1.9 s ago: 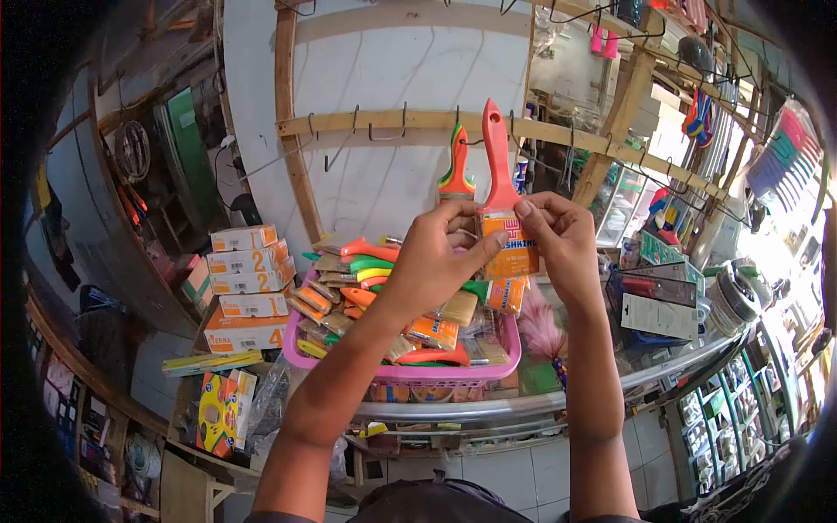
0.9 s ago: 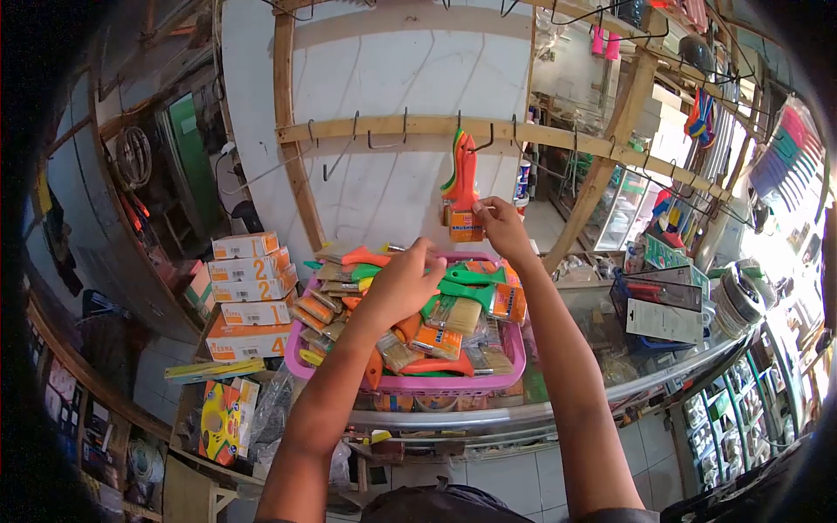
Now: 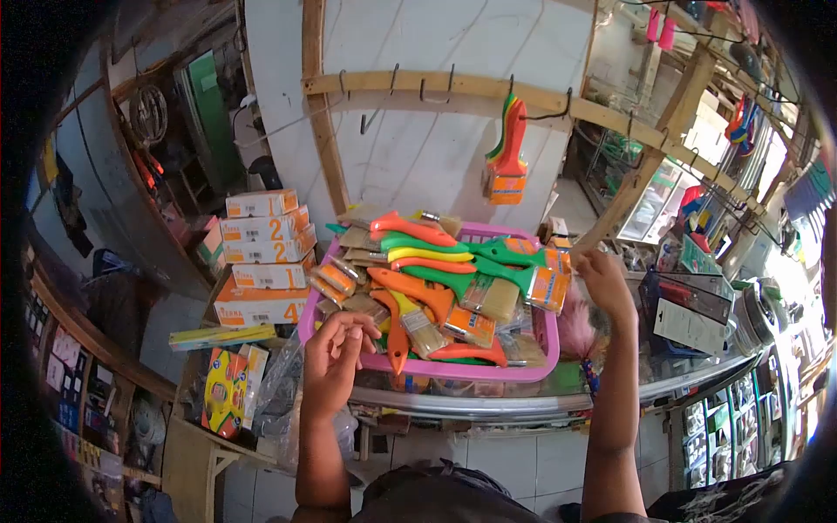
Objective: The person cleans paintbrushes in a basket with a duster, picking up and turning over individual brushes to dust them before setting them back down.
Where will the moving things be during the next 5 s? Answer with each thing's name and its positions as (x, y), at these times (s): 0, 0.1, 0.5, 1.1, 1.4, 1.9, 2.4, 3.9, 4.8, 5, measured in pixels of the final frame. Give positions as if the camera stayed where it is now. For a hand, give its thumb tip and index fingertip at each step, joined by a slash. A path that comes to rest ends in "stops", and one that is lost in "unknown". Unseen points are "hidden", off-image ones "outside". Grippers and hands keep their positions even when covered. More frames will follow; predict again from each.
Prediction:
pink feather duster: (578, 332) (578, 332) (578, 328) (598, 311) (631, 310) (630, 312) (627, 304) (644, 248) (528, 304) (450, 331)
green-handled paintbrush: (523, 278) (523, 278) (523, 278) (523, 278) (523, 278) (523, 278) (523, 278) (520, 341) (459, 319) (456, 321)
left hand: (358, 327)/(370, 323) (362, 326)/(373, 322) (375, 317)/(384, 312) (364, 326)/(377, 318) (400, 317)/(408, 308) (426, 304)/(435, 288) (488, 275)/(494, 260) (528, 320)/(548, 280) (444, 303)/(467, 277) (434, 305)/(458, 275)
right hand: (580, 258)/(580, 261) (590, 291)/(594, 294) (589, 366)/(599, 353) (597, 381)/(596, 379) (585, 389)/(588, 386) (580, 389)/(583, 392) (582, 386)/(583, 390) (555, 353)/(557, 343) (520, 418)/(529, 397) (504, 424)/(513, 401)

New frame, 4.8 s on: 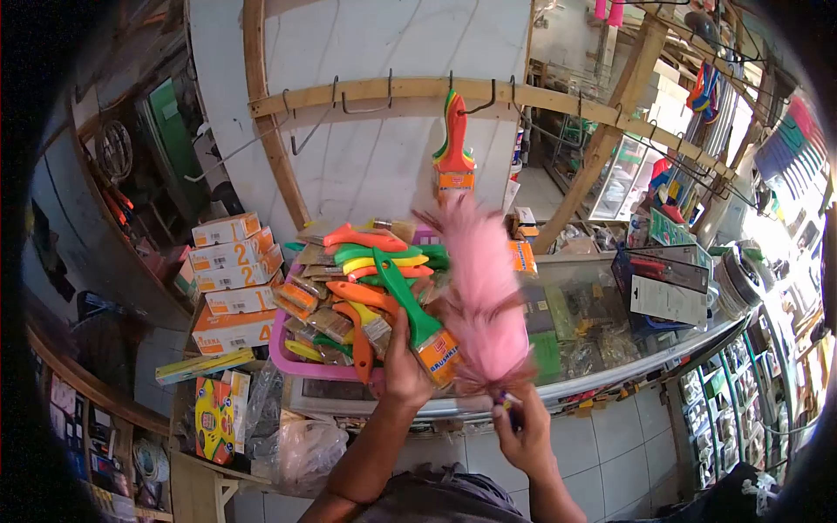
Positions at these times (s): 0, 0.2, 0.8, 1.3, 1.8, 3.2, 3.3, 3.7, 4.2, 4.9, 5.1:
pink feather duster: (484, 301) (407, 336) (455, 304) (438, 318) (440, 345) (441, 352) (412, 468) (446, 335) (425, 388) (417, 464) (448, 344)
green-handled paintbrush: (420, 323) (418, 325) (413, 331) (415, 358) hidden (402, 347) (407, 342) (402, 350) (406, 330) (406, 342) (405, 352)
left hand: (397, 309)/(421, 280) (390, 312)/(411, 280) (370, 317)/(412, 292) (390, 325)/(416, 294) (388, 323)/(416, 296) (361, 328)/(416, 290) stops
right hand: (495, 414)/(502, 393) (479, 422)/(484, 398) (499, 418)/(502, 388) (519, 422)/(514, 405) (531, 428)/(526, 409) (528, 440)/(523, 426) (526, 454)/(516, 440) (534, 414)/(527, 408) (530, 430)/(521, 415) (530, 447)/(521, 435) (536, 423)/(529, 408)

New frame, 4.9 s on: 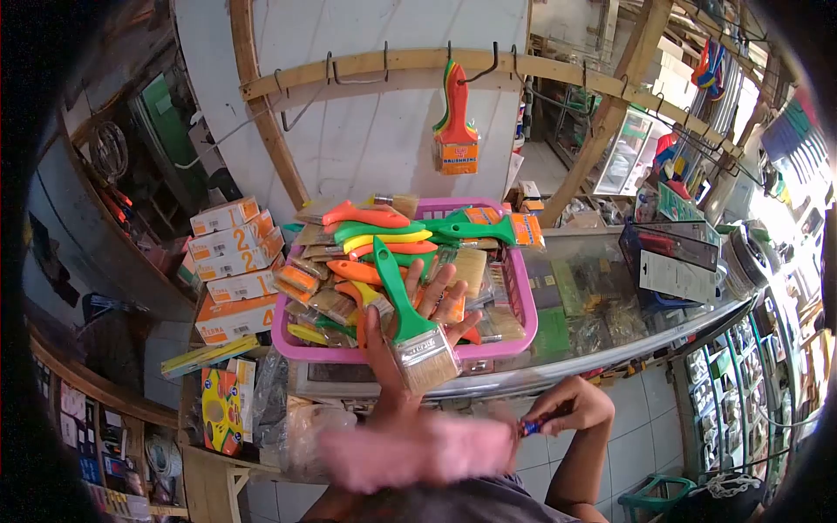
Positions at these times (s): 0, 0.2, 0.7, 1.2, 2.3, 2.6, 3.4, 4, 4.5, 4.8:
pink feather duster: (425, 448) (454, 322) (460, 305) (425, 390) (447, 295) (454, 295) (473, 303) (452, 305) (480, 304) (447, 357)
green-handled paintbrush: (411, 322) (410, 332) (410, 332) (409, 320) (411, 325) (412, 326) (415, 311) (417, 313) (419, 314) (439, 315)
left hand: (366, 304)/(421, 261) (368, 305)/(414, 269) (369, 306)/(421, 271) (370, 312)/(422, 270) (366, 311)/(404, 275) (375, 305)/(414, 271) (408, 305)/(425, 271) (360, 311)/(402, 269) (362, 306)/(404, 261) (357, 306)/(413, 262)
right hand: (541, 429)/(531, 416) (547, 404)/(540, 388) (556, 390)/(541, 382) (547, 407)/(536, 403) (522, 398)/(521, 391) (525, 398)/(526, 387) (537, 392)/(541, 378) (540, 394)/(541, 377) (553, 404)/(549, 393) (556, 405)/(552, 398)

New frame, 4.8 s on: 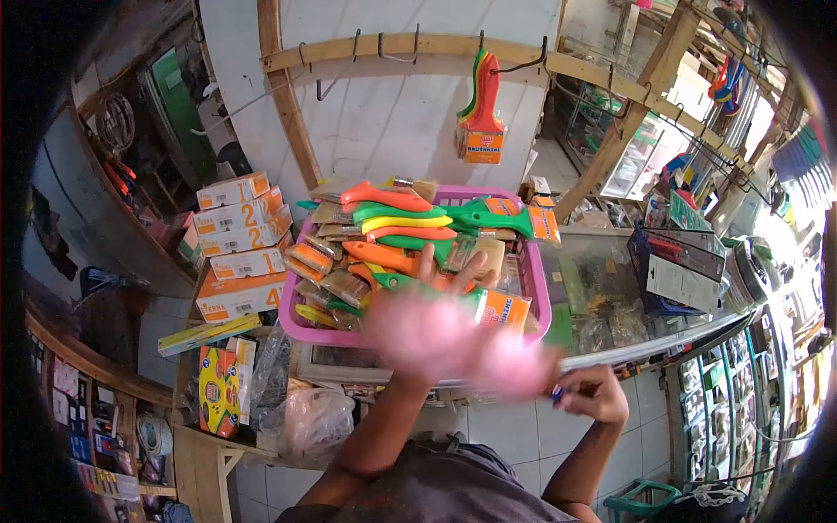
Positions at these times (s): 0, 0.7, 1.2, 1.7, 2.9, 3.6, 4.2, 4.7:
pink feather duster: (460, 346) (471, 402) (469, 463) (466, 418) (488, 375) (465, 413) (470, 424) (488, 399)
left hand: (377, 289)/(436, 247) (411, 287)/(453, 248) (390, 283)/(450, 245) (404, 283)/(457, 248) (452, 303)/(456, 270) (439, 293)/(458, 256) (418, 287)/(444, 252) (420, 297)/(443, 268)
right hand: (566, 399)/(562, 393) (572, 404)/(561, 394) (575, 407)/(564, 399) (571, 412)/(561, 398) (581, 406)/(571, 389) (568, 424)/(562, 408) (577, 415)/(570, 404) (591, 427)/(582, 407)

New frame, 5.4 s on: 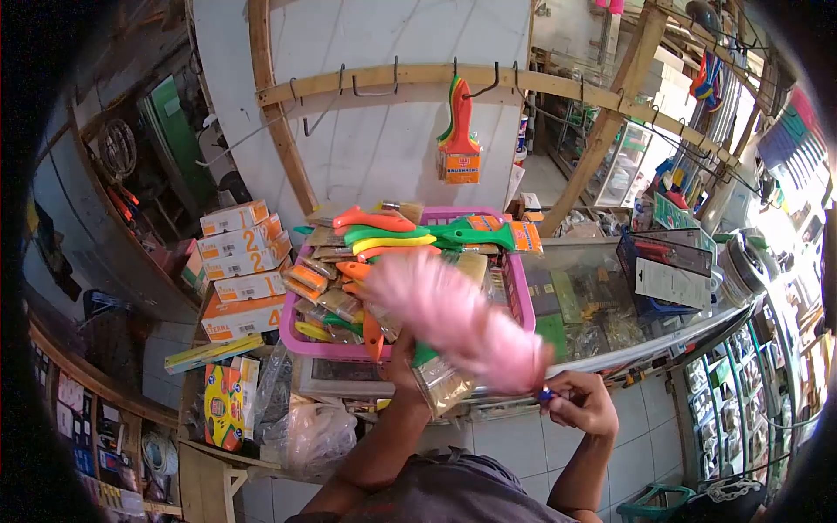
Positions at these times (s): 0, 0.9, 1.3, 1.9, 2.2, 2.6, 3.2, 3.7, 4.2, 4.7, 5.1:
pink feather duster: (458, 320) (586, 283) (586, 281) (572, 292) (572, 292) (572, 292) (572, 292) (572, 292) (572, 292) (572, 292) (577, 287)
green-handled paintbrush: (429, 358) (386, 304) (355, 236) (376, 214) (399, 195) (375, 167) (351, 178) (391, 154) (395, 134) stops
left hand: (413, 319)/(434, 291) (363, 283)/(379, 266) (349, 208)/(353, 185) (367, 195)/(368, 169) (395, 171)/(392, 142) (376, 170)/(370, 160) (351, 174)/(364, 181) (371, 178)/(353, 161) (322, 266)/(311, 234) (345, 334)/(342, 295) (410, 392)/(423, 370)
right hand: (551, 401)/(544, 396) (604, 357)/(606, 349) (592, 345)/(602, 331) (574, 308)/(582, 285) (444, 252)/(454, 212) (394, 200)/(408, 200) (367, 192)/(379, 212) (398, 174)/(412, 169) (395, 147)/(403, 150) (431, 221)/(436, 224) (587, 336)/(610, 325)

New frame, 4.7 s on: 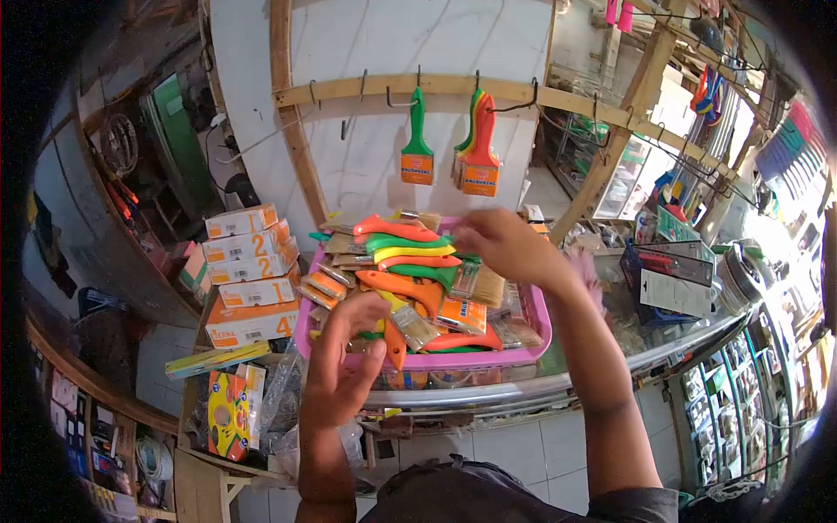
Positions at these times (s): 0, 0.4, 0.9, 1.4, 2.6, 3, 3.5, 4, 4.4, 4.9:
pink feather duster: (588, 278) (586, 297) (619, 276) (606, 226) (422, 353) (501, 282) (461, 365) (493, 379) (476, 347) (498, 292)
green-handled paintbrush: (536, 249) (536, 249) (536, 249) (533, 260) (467, 300) (459, 305) (460, 299) (462, 299) (440, 278) (457, 309)
left hand: (383, 343)/(377, 303) (445, 400)/(455, 378) (494, 387)/(504, 372) (468, 379)/(481, 372) (422, 294)/(469, 275) (412, 298)/(459, 277) (411, 294)/(464, 270) (406, 298)/(450, 270) (401, 304)/(461, 279) (410, 302)/(448, 280)
right hand: (460, 231)/(462, 234) (595, 344)/(616, 334) (594, 332)/(593, 328) (566, 265)/(568, 259) (510, 415)/(511, 386) (536, 386)/(541, 370) (567, 396)/(561, 385) (583, 393)/(575, 383) (575, 400)/(572, 391) (563, 377)/(552, 375)

